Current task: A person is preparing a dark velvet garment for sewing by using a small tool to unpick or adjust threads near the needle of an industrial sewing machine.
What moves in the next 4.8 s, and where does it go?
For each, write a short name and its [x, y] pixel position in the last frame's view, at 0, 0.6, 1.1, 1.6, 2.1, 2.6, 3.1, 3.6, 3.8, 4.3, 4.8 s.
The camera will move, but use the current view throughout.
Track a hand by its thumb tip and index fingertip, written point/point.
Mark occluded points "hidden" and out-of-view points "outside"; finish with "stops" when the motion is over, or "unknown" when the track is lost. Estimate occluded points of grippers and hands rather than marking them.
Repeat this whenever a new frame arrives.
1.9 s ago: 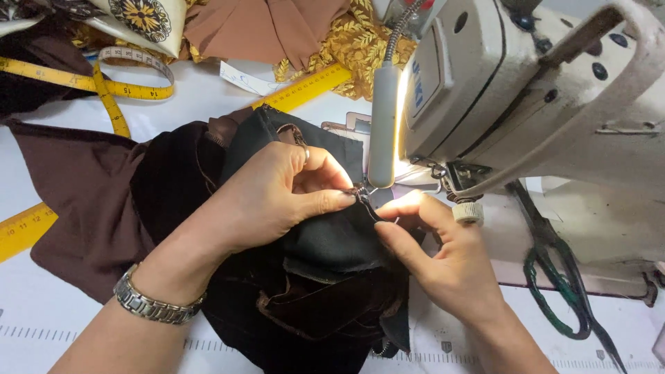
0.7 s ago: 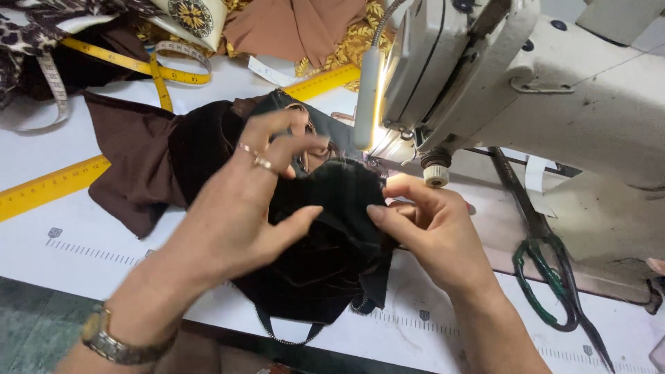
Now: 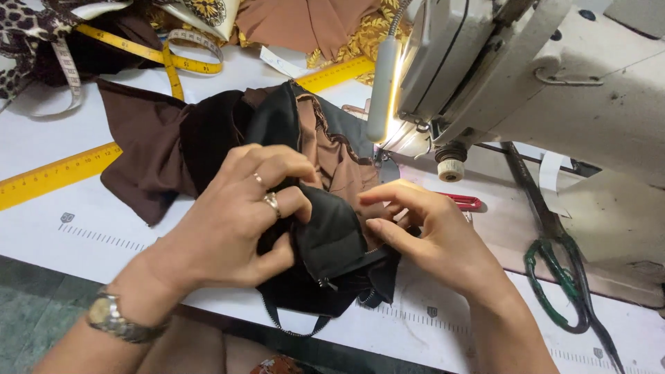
dark brown velvet garment with black lining: [265, 187] [265, 184] [264, 191] [257, 193] [262, 199] [266, 194] [258, 196] [260, 203] [260, 205] [258, 203] [256, 202]
left hand: [289, 229]/[301, 215] [315, 238]/[321, 223] [331, 174]/[341, 164] [307, 194]/[309, 185] [316, 160]/[306, 126] [324, 199]/[318, 194] [351, 181]/[349, 182] [334, 215]/[321, 202] [312, 209]/[329, 194] [356, 177]/[344, 179] [332, 213]/[324, 168]
right hand: [371, 225]/[358, 208] [415, 208]/[391, 206] [380, 235]/[362, 221] [383, 221]/[364, 189] [372, 203]/[356, 193] [372, 212]/[358, 181] [357, 223]/[352, 172] [385, 195]/[378, 204] [387, 188]/[380, 190] [353, 217]/[349, 188] [374, 201]/[380, 198]

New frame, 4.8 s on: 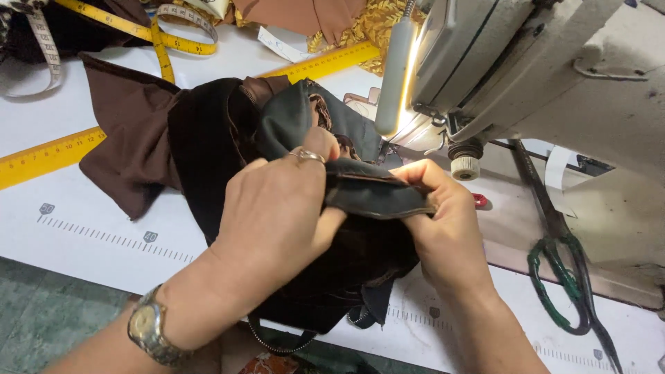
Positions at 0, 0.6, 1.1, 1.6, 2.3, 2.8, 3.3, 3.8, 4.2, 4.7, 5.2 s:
left hand: [336, 205]/[328, 157] [356, 203]/[358, 170] [345, 198]/[342, 153] [335, 202]/[357, 160] [323, 202]/[368, 168] [334, 197]/[350, 161] [354, 198]/[353, 192] [328, 168]/[301, 180] [353, 201]/[340, 202] [342, 176]/[327, 169] [356, 199]/[350, 173]
right hand: [380, 193]/[386, 190] [394, 178]/[370, 177] [401, 175]/[391, 166] [390, 185]/[400, 184] [363, 198]/[363, 182] [385, 186]/[391, 195] [373, 204]/[386, 208] [383, 211]/[371, 202] [382, 204]/[377, 202] [382, 200]/[386, 212] [381, 199]/[391, 207]

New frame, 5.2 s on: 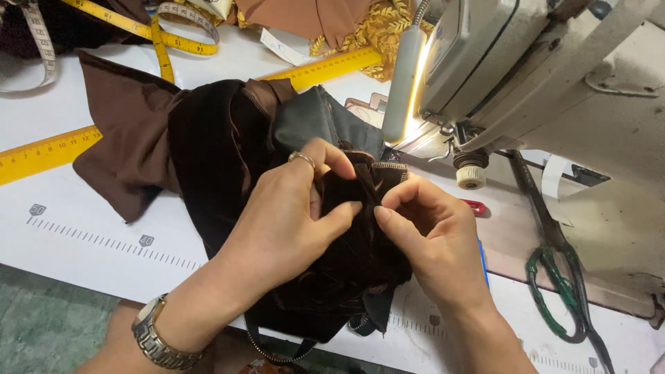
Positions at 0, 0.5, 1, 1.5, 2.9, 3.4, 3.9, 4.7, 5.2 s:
left hand: [352, 210]/[346, 183] [309, 201]/[346, 209] [365, 197]/[363, 204] [328, 208]/[332, 214] [333, 197]/[350, 186] [331, 157]/[319, 210] [299, 139]/[325, 190] [337, 149]/[333, 175] [331, 147]/[331, 171]
right hand: [377, 210]/[387, 218] [387, 195]/[395, 210] [321, 303]/[316, 294] [386, 195]/[382, 197] [378, 208]/[392, 211] [380, 231]/[371, 222] [392, 205]/[375, 204] [406, 187]/[390, 203] [417, 180]/[393, 196]

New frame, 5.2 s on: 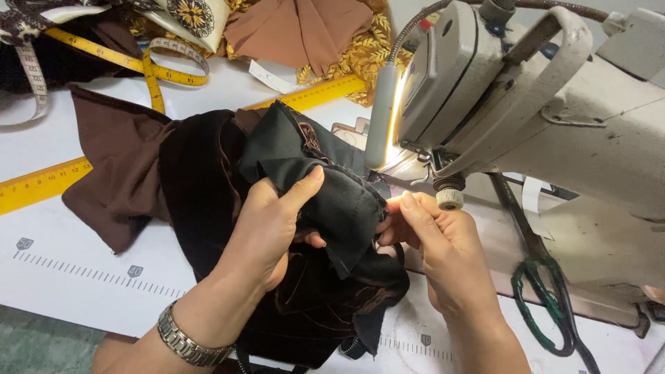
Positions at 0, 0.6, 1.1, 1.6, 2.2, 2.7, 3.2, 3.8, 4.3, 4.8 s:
dark brown velvet garment with black lining: [244, 220] [245, 221] [244, 218] [255, 212] [255, 211] [249, 211] [246, 208] [251, 210] stops
blue-handled seam ripper: hidden hidden hidden [475, 279] [476, 289] [468, 259] [417, 240] [407, 226] [416, 228] [416, 228]
left hand: [322, 170]/[323, 192] [335, 170]/[329, 203] [368, 185]/[348, 196] [362, 202]/[353, 197] [363, 203]/[353, 199] [363, 206]/[354, 200] [362, 200]/[357, 192] [364, 203]/[359, 192] [364, 207]/[369, 195] [370, 216]/[365, 188]
right hand: [405, 198]/[383, 214] [386, 210]/[380, 222] [388, 211]/[385, 225] [479, 215]/[481, 232] [460, 263]/[471, 258] [463, 268]/[455, 261] [398, 239]/[388, 234] [388, 225]/[381, 223] [393, 219]/[398, 239] [392, 220]/[397, 236]

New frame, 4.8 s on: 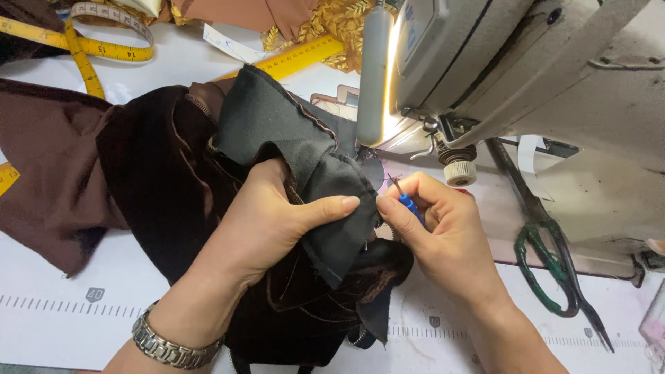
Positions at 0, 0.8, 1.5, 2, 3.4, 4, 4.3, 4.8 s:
blue-handled seam ripper: [408, 205] [407, 204] [407, 208] [409, 210] [399, 220] stops
left hand: [357, 198]/[348, 165] [352, 193]/[348, 173] [355, 184]/[360, 183] [360, 193]/[362, 181] [368, 219]/[373, 209] [368, 222]/[372, 218] [367, 221]/[378, 206] [369, 218]/[367, 193]
right hand: [381, 198]/[389, 215] [384, 198]/[386, 214] [384, 210]/[389, 222] [387, 214]/[386, 223] [373, 225]/[381, 233] [374, 225]/[373, 235] stops

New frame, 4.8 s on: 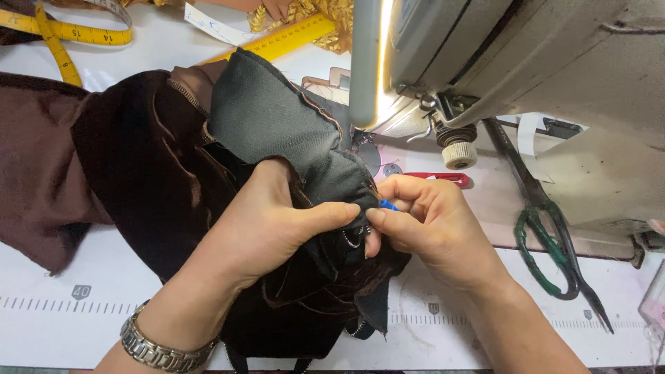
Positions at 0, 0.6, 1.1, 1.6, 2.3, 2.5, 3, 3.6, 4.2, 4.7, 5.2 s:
blue-handled seam ripper: [388, 206] [389, 206] [390, 208] [396, 195] [403, 196] [409, 184] [408, 188] [403, 179] stops
left hand: [360, 204]/[358, 178] [356, 211]/[365, 189] [358, 210]/[362, 180] [351, 179]/[329, 158] [342, 194]/[352, 181] [359, 195]/[357, 189] [375, 183]/[354, 181] [363, 174]/[357, 189] stops
right hand: [368, 213]/[366, 218] [367, 212]/[367, 218] [367, 215]/[371, 224] [361, 201]/[374, 198] [372, 200]/[375, 198] [385, 189]/[386, 181] [369, 182]/[384, 181] [380, 180]/[381, 179] [380, 181]/[381, 181] stops

